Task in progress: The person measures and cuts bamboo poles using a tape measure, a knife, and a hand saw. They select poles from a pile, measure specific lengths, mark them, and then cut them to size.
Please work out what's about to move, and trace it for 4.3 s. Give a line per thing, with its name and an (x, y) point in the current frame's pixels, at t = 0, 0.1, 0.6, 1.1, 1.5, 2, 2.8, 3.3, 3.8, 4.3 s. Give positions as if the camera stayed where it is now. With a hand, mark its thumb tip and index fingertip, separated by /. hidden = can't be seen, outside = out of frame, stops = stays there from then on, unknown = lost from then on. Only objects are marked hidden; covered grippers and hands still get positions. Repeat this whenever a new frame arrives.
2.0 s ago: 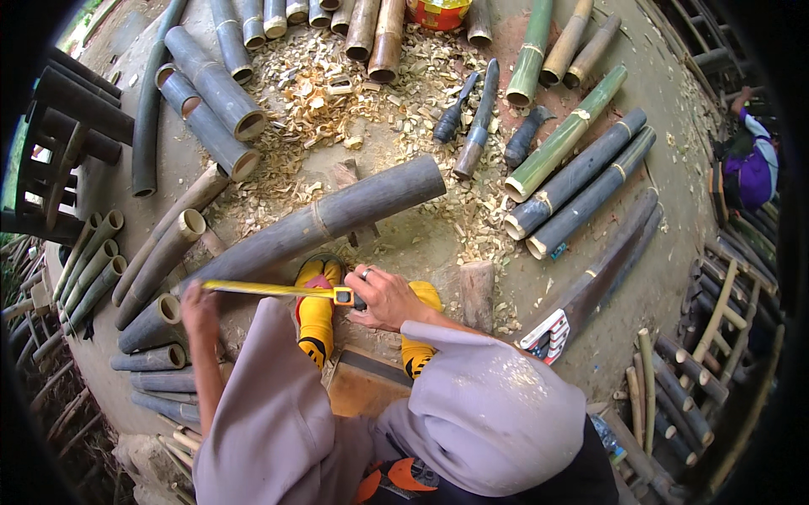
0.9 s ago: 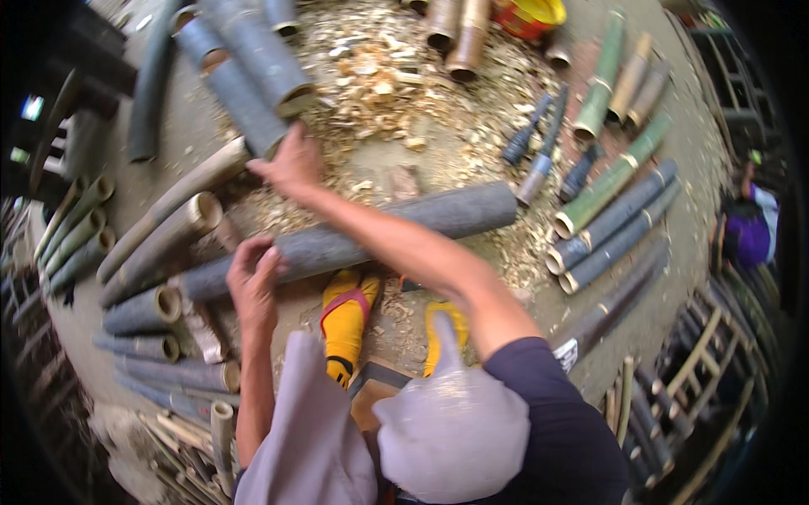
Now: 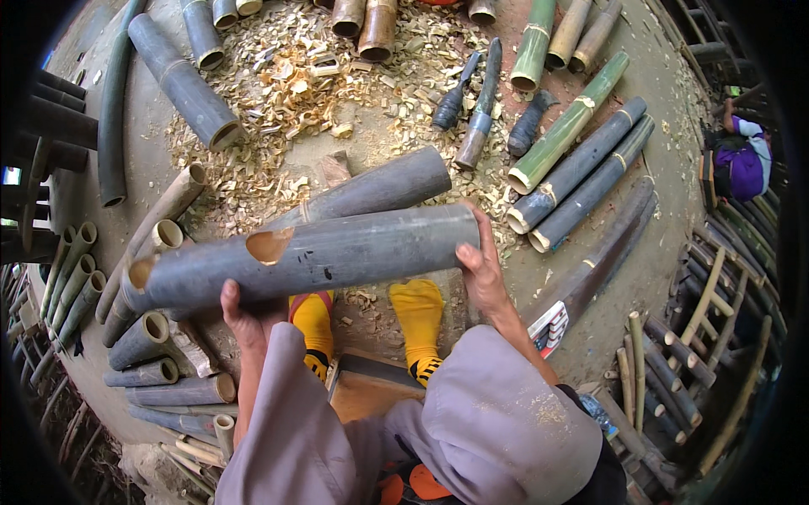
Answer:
yellow and orange tape measure: (362, 268) (362, 268) (362, 268) (362, 268) (362, 268) (362, 268) (362, 268) (362, 268) (382, 252) (379, 280)
gray bamboo tube with two notches: (303, 258) (306, 265) (320, 271) (322, 276) (312, 281) (305, 280) (230, 123) (166, 124) stops
pale wooden block: (193, 348) (193, 348) (193, 348) (193, 348) (193, 348) (193, 348) (193, 348) (193, 348) (177, 321) (259, 436)
left hand: (229, 277)/(245, 243) (248, 298)/(256, 265) (257, 312)/(265, 288) (263, 313)/(277, 291) (276, 300)/(289, 280) (278, 286)/(300, 280) (188, 166)/(199, 148) (195, 302)/(174, 296) (217, 339)/(179, 328) (257, 420)/(238, 397)
right hand: (460, 250)/(456, 207) (454, 231)/(449, 193) (451, 224)/(446, 200) (459, 223)/(459, 206) (472, 216)/(467, 197) (487, 202)/(479, 193) (295, 202)/(313, 177) (342, 244)/(334, 225) (393, 267)/(379, 234) (368, 297)/(374, 259)

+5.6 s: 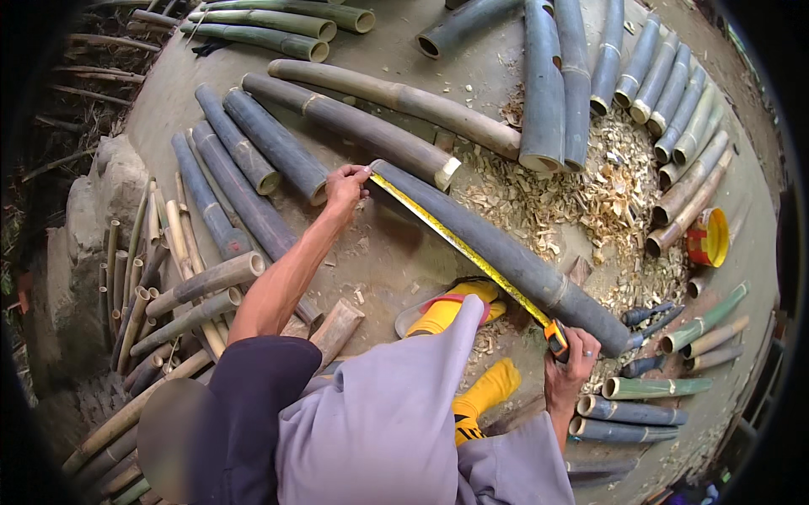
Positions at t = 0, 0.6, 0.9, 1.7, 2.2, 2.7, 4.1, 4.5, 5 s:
yellow and orange tape measure: (557, 340) (635, 361) (632, 355) (625, 354) (623, 350) (624, 354) (647, 315) (554, 396) (512, 443)
dark gray bamboo pole: (506, 252) (506, 252) (506, 252) (506, 252) (506, 252) (506, 252) (506, 252) (506, 252) (564, 307)
short knife with thick black handle: (642, 366) (642, 366) (642, 366) (636, 363) (609, 422) (588, 375) (647, 363) (651, 373) (651, 373)
left hand: (368, 167)/(367, 169) (550, 261)/(560, 246) (612, 341)/(633, 334) (602, 337)/(620, 334) (600, 329)/(615, 325) (601, 334)/(619, 331) (637, 313)/(625, 310) (551, 380)/(543, 370) (535, 301)/(581, 274)
right hand: (556, 349)/(567, 328) (631, 367)/(644, 358) (627, 361)/(640, 351) (637, 350)/(657, 357) (616, 419)/(622, 410) (577, 381)/(589, 375) (651, 360)/(667, 363) (550, 408)/(572, 394) (505, 448)/(522, 445)

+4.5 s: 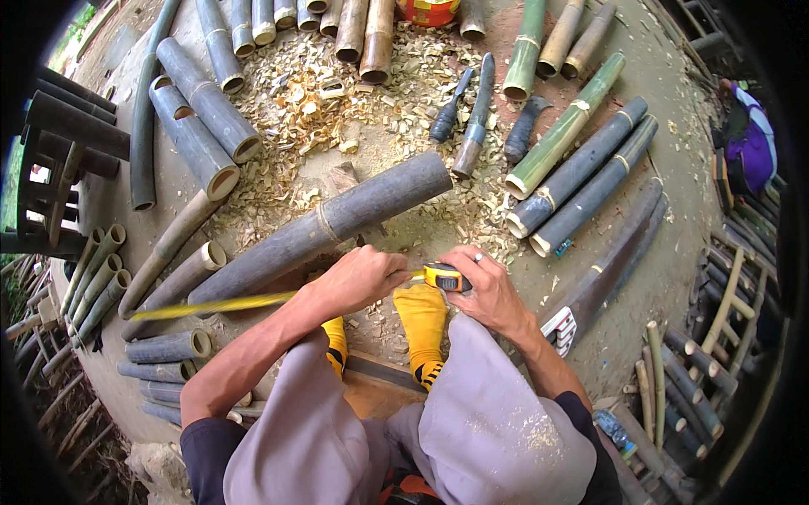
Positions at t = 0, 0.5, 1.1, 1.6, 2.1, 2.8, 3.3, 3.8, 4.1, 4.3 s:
yellow and orange tape measure: (445, 276) (490, 341) hidden hidden hidden (552, 379) stops
dark gray bamboo pole: (319, 227) (313, 234) (283, 249) (275, 261) (268, 261) (280, 257) (277, 258) (283, 247) (284, 250) (283, 243)
hand saw with white and red handle: (599, 285) (599, 285) (599, 285) (596, 283) (644, 283) (427, 288) (429, 286) (391, 204) (420, 256) (403, 207)
left hand: (408, 279)/(398, 279) (345, 243)/(331, 190) (297, 270)/(290, 220) (336, 232)/(339, 180) (387, 216)/(368, 174) (385, 193)/(367, 178) (384, 193)/(365, 176) (388, 217)/(370, 177) (383, 224)/(365, 189) (385, 206)/(366, 173)
right hand: (450, 291)/(444, 262) (486, 347)/(495, 329) (561, 373)/(576, 362) (520, 342)/(538, 324) (567, 369)/(596, 353) (467, 378)/(480, 351) (472, 376)/(482, 353) (432, 296)/(439, 259) (468, 371)/(476, 345) (442, 296)/(450, 265)

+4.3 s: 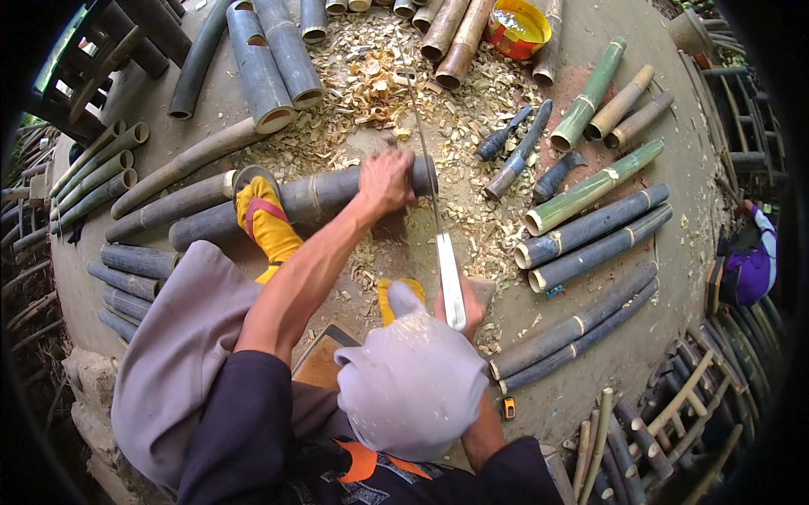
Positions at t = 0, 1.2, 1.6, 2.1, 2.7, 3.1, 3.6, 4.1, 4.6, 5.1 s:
hand saw with white and red handle: (435, 202) (438, 240) (430, 191) (428, 216) (441, 260) (437, 243) (444, 250) (444, 261) stops
left hand: (409, 199)/(403, 162) (397, 190)/(393, 155) (401, 196)/(399, 158) (392, 190)/(388, 154) (394, 186)/(391, 158) (393, 186)/(390, 159) (398, 185)/(395, 157) (392, 183)/(391, 156) stops
right hand: (438, 294)/(455, 268) (461, 366)/(472, 344) (444, 291)/(452, 266) (451, 325)/(461, 300) (461, 387)/(474, 364) (462, 368)/(472, 345) (461, 381)/(481, 356) (462, 394)/(478, 371) stops

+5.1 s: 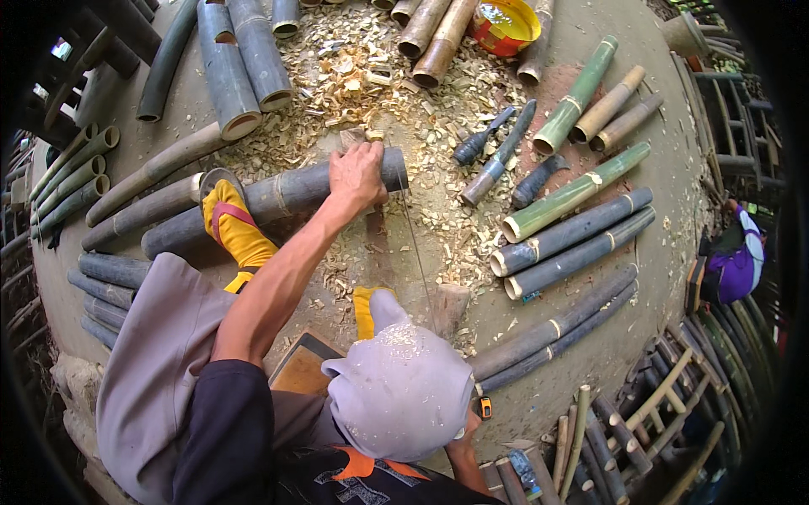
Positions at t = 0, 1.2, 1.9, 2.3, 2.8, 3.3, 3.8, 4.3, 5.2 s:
dark gray bamboo pole: (274, 196) (280, 190) (275, 192) (281, 189) (277, 191) (279, 190) (275, 194) (253, 195) (263, 203)
hand saw with white and red handle: (422, 275) (415, 196) (419, 253) (420, 210) (412, 204) (417, 197) (434, 171) (624, 276) (540, 194)
small bamboo ring: hidden hidden hidden hidden hidden hidden hidden (435, 172) (451, 205)
left hand: (375, 184)/(376, 159) (387, 181)/(386, 153) (377, 181)/(378, 158) (382, 182)/(382, 154) (380, 182)/(381, 160) (383, 188)/(382, 152) (384, 193)/(381, 153) (322, 172)/(335, 131) (282, 218)/(280, 174)
right hand: (435, 402)/(455, 380) (417, 266)/(430, 243) (430, 347)/(442, 323) (415, 286)/(429, 262) (418, 278)/(425, 257) (417, 269)/(427, 246) (426, 258)/(435, 243) (571, 313)/(579, 309) (460, 217)/(465, 205)

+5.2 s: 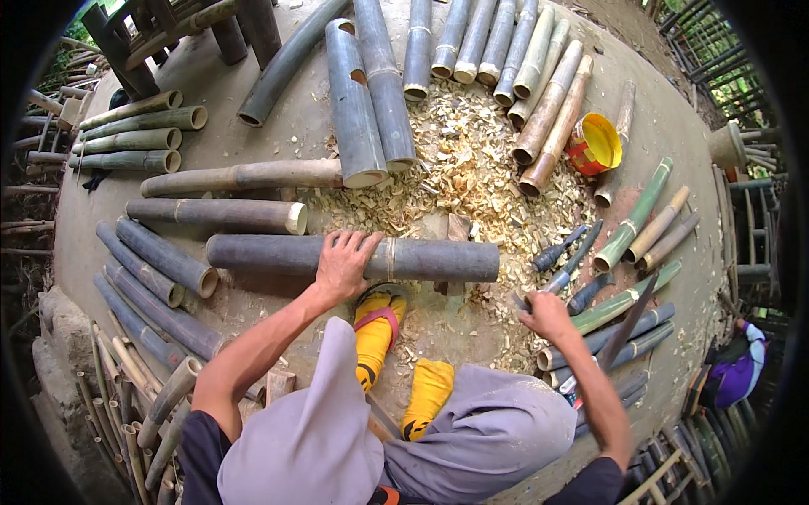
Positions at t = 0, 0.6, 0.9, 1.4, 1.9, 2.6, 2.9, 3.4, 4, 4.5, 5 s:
dark gray bamboo pole: (354, 258) (356, 255) (356, 258) (367, 197) (460, 105) (445, 91) stops
blue-gray bamboo pole: (384, 80) (384, 80) (384, 80) (384, 80) (384, 80) (397, 111) (426, 184) (473, 288) (401, 270) (417, 259) (425, 256)
left hand: (365, 276)/(380, 235) (370, 279)/(385, 235) (329, 284)/(335, 234) (360, 214)/(388, 186) (366, 275)/(370, 255) (356, 293)/(360, 275) (400, 257)/(402, 251) (446, 269)/(457, 259) (320, 261)/(333, 255) (351, 275)/(347, 269) (387, 283)/(398, 255)
right hand: (523, 313)/(529, 303) (414, 167)/(422, 140) (413, 269)/(408, 224) (467, 328)/(479, 270) (458, 141)/(486, 132) (408, 165)/(415, 156) (441, 286)/(439, 255) (559, 412)/(584, 377) (542, 287)/(536, 257) (515, 399)/(530, 387) (466, 448)/(476, 437)

